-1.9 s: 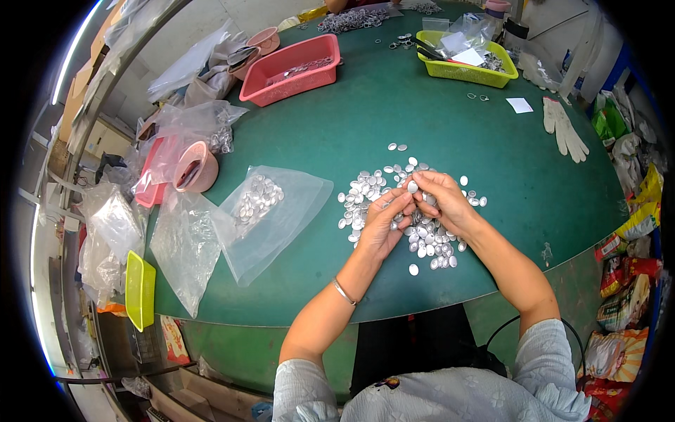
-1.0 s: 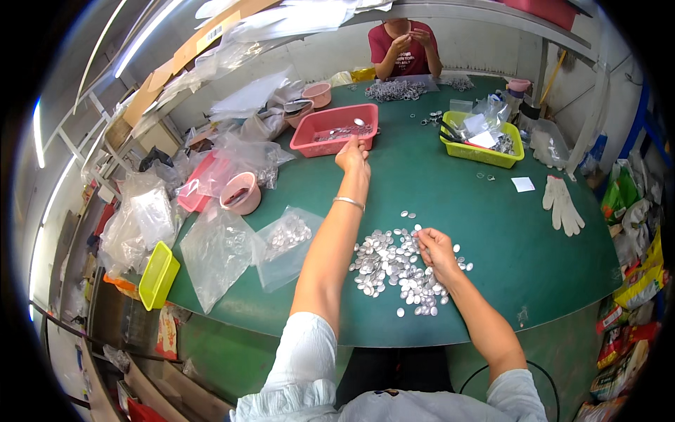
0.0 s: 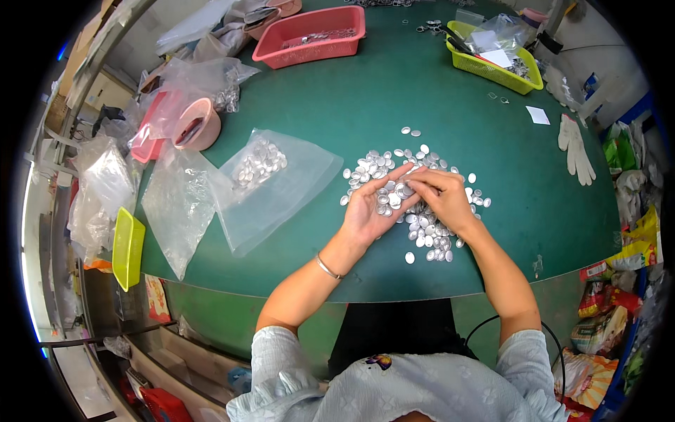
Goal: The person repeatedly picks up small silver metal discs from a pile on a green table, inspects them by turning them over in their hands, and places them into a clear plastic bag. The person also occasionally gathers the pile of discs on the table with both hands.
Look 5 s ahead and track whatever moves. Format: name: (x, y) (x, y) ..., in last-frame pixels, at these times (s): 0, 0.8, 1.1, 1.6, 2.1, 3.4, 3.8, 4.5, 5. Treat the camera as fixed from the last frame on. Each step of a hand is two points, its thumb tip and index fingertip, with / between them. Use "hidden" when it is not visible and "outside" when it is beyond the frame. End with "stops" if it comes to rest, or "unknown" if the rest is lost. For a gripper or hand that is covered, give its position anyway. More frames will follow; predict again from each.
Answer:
left hand: (387, 176)/(411, 165) (381, 178)/(400, 157) (381, 179)/(400, 158) (377, 175)/(399, 155) (379, 175)/(404, 159) stops
right hand: (412, 184)/(409, 175) (437, 162)/(427, 174) (407, 191)/(403, 178) (433, 165)/(423, 175) (409, 188)/(407, 184) (398, 210)/(396, 195) (408, 192)/(406, 184) (403, 202)/(405, 194) (407, 190)/(410, 188)

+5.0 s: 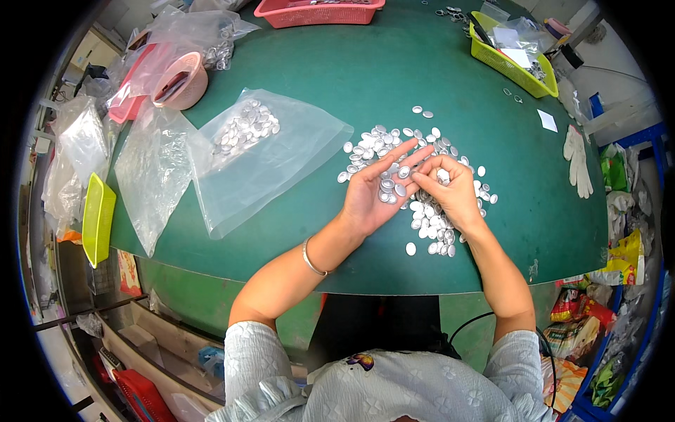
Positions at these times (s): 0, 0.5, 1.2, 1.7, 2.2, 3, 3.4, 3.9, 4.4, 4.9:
handful of silver metal discs: (392, 185) (391, 184) (392, 184) (392, 188) (389, 175) (387, 172) (388, 175) (384, 177) stops
left hand: (392, 153)/(418, 140) (389, 154)/(416, 140) (390, 152)/(418, 140) (396, 157)/(421, 145) (391, 145)/(417, 133) (376, 134)/(411, 129) stops
right hand: (416, 175)/(418, 173) (424, 173)/(420, 173) (422, 167)/(415, 168) (407, 183)/(410, 172) (441, 147)/(429, 153) (428, 138)/(420, 149) (394, 167)/(396, 157) (426, 146)/(415, 148) (388, 172)/(391, 165) (427, 147)/(416, 153)

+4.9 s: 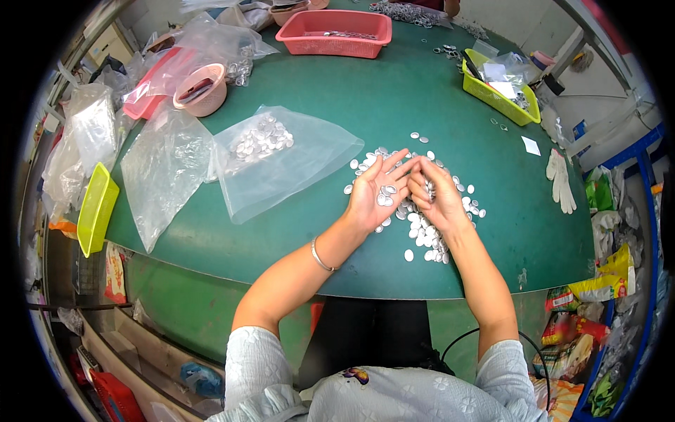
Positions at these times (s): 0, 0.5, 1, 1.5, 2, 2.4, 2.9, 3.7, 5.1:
handful of silver metal discs: (386, 195) (382, 195) (384, 195) (386, 197) (383, 196) (426, 193) (427, 193) (428, 191) (418, 192)
right hand: (424, 164)/(414, 170) (402, 180)/(398, 182) (403, 181)/(397, 180) (390, 192)/(394, 185) (416, 169)/(411, 173) (421, 168)/(410, 177) (385, 201)/(384, 189) (430, 165)/(416, 174) (394, 189)/(395, 185)

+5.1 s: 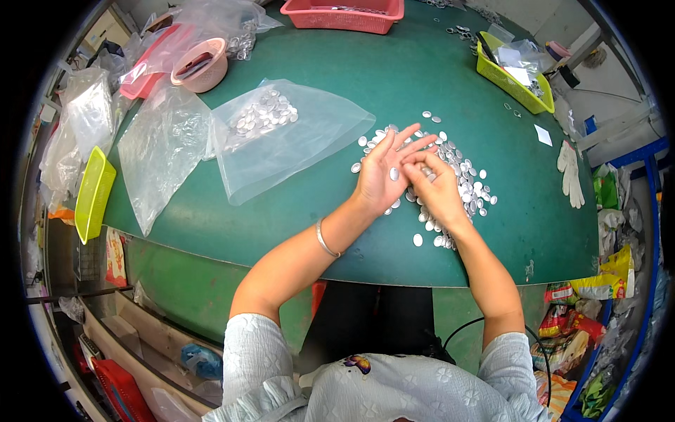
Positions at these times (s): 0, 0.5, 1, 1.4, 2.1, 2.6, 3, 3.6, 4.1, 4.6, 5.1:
clear plastic bag of discs: (283, 135) (283, 135) (283, 135) (283, 135) (283, 135) (283, 135) (283, 135) (283, 135) (283, 135) (272, 129) (247, 121)
handful of silver metal discs: (429, 174) (432, 173) (436, 174) (428, 174) (413, 182) (410, 181) (406, 176) (332, 177) (333, 177) (309, 160) hidden
left hand: (387, 128)/(418, 126) (386, 127)/(417, 127) (387, 136)/(430, 141) (407, 157)/(434, 157) (405, 159)/(423, 157) (403, 154)/(424, 156) (409, 150)/(423, 155) (326, 153)/(329, 141) (331, 150)/(331, 138) (305, 139)/(308, 141) (241, 74)/(251, 74)
right hand: (404, 169)/(405, 165) (410, 163)/(404, 170) (441, 147)/(426, 155) (412, 162)/(416, 165) (398, 174)/(407, 171) (407, 168)/(414, 167) (434, 156)/(434, 148) (429, 147)/(425, 143) (417, 148)/(415, 144) (411, 150)/(409, 147) (419, 152)/(416, 147)

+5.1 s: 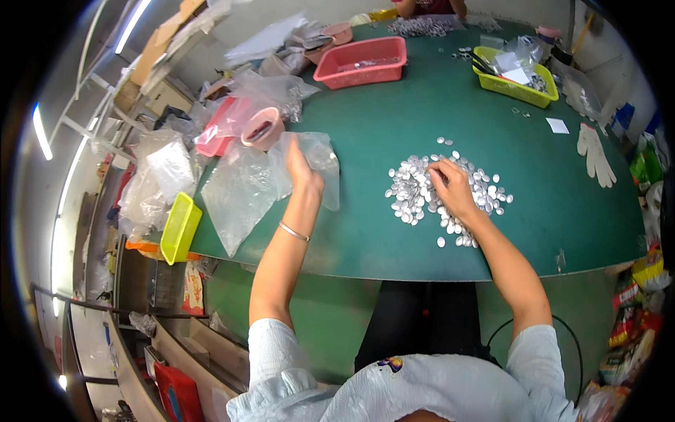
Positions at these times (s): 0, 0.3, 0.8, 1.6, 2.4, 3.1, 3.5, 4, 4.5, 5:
pile of silver metal discs: (445, 195) (445, 195) (445, 195) (445, 195) (447, 185) (444, 191) (452, 183) stops
handful of silver metal discs: hidden hidden hidden hidden hidden hidden (464, 178) (439, 155) (428, 126) (431, 128)
left hand: (296, 137)/(304, 135) (333, 167)/(339, 159) (408, 224)/(402, 196) (414, 218)/(418, 195) (411, 217)/(413, 194) (413, 217)/(418, 199) (432, 176)/(432, 162) (427, 140)/(440, 135) (415, 107)/(432, 94) (417, 105)/(444, 95)
right hand: (434, 172)/(432, 169) (451, 161)/(451, 159) (487, 199)/(504, 183) (432, 238)/(440, 210) (436, 233)/(434, 216) (453, 185)/(454, 182) (458, 156)/(453, 160) (447, 131)/(436, 123) (448, 107)/(442, 91) (440, 108)/(439, 98)

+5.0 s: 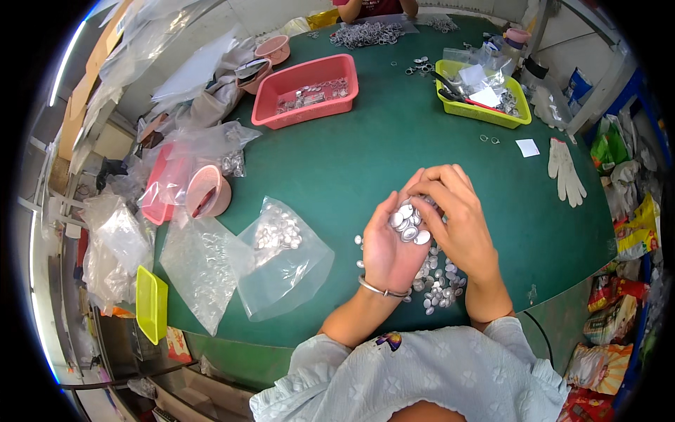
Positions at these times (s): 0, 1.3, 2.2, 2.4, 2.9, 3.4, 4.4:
handful of silver metal discs: (408, 223) (383, 210) (389, 213) (395, 218) (400, 219) (403, 220) (396, 220)
left hand: (390, 194)/(422, 173) (354, 190)/(380, 156) (360, 190)/(390, 159) (369, 191)/(399, 162) (377, 191)/(407, 164) (380, 193)/(414, 166) (373, 189)/(406, 161)
right hand: (419, 201)/(419, 190) (435, 184)/(416, 157) (438, 193)/(428, 178) (411, 213)/(410, 190) (423, 192)/(426, 184) (439, 177)/(435, 180) (416, 194)/(417, 182)

